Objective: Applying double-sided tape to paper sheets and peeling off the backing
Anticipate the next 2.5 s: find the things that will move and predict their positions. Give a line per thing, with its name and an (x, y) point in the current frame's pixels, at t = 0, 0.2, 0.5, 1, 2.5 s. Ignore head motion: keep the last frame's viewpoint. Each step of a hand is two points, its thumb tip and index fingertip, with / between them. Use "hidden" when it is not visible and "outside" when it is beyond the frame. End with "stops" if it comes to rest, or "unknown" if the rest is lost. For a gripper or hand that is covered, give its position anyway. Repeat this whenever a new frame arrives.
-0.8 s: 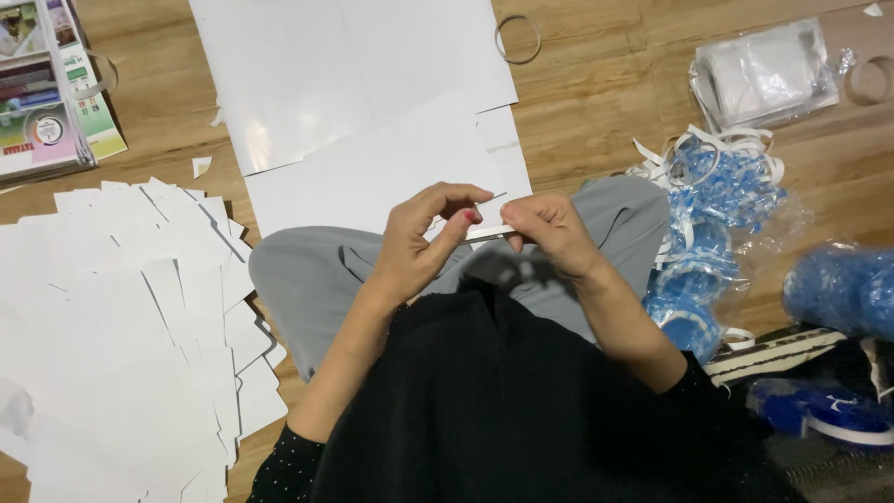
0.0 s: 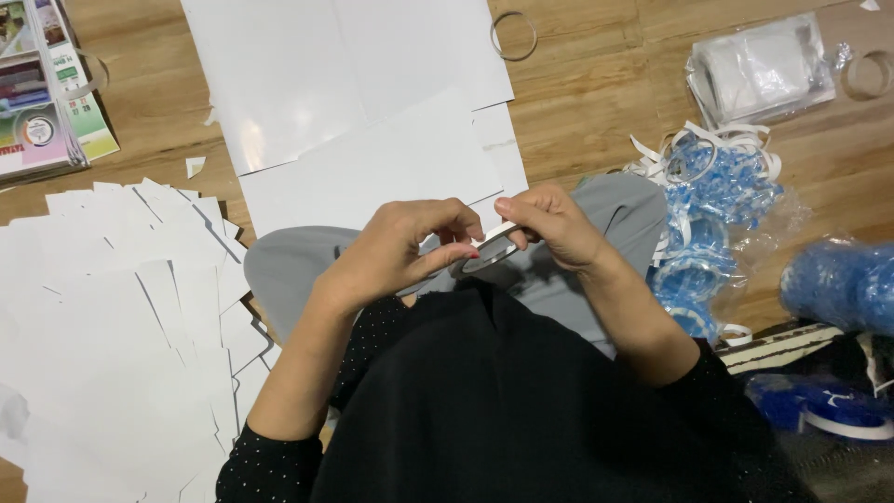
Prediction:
white double-sided tape roll: (494, 246) (493, 239) (498, 239) (482, 198) (493, 193)
left hand: (478, 253)/(477, 240) (477, 247)/(474, 239) (472, 242)/(479, 231) (472, 225)/(475, 202) (467, 225)/(454, 212)
right hand: (495, 202)/(517, 248) (502, 200)/(519, 248) (513, 192)/(525, 241) (504, 216)/(483, 236) (479, 236)/(468, 240)

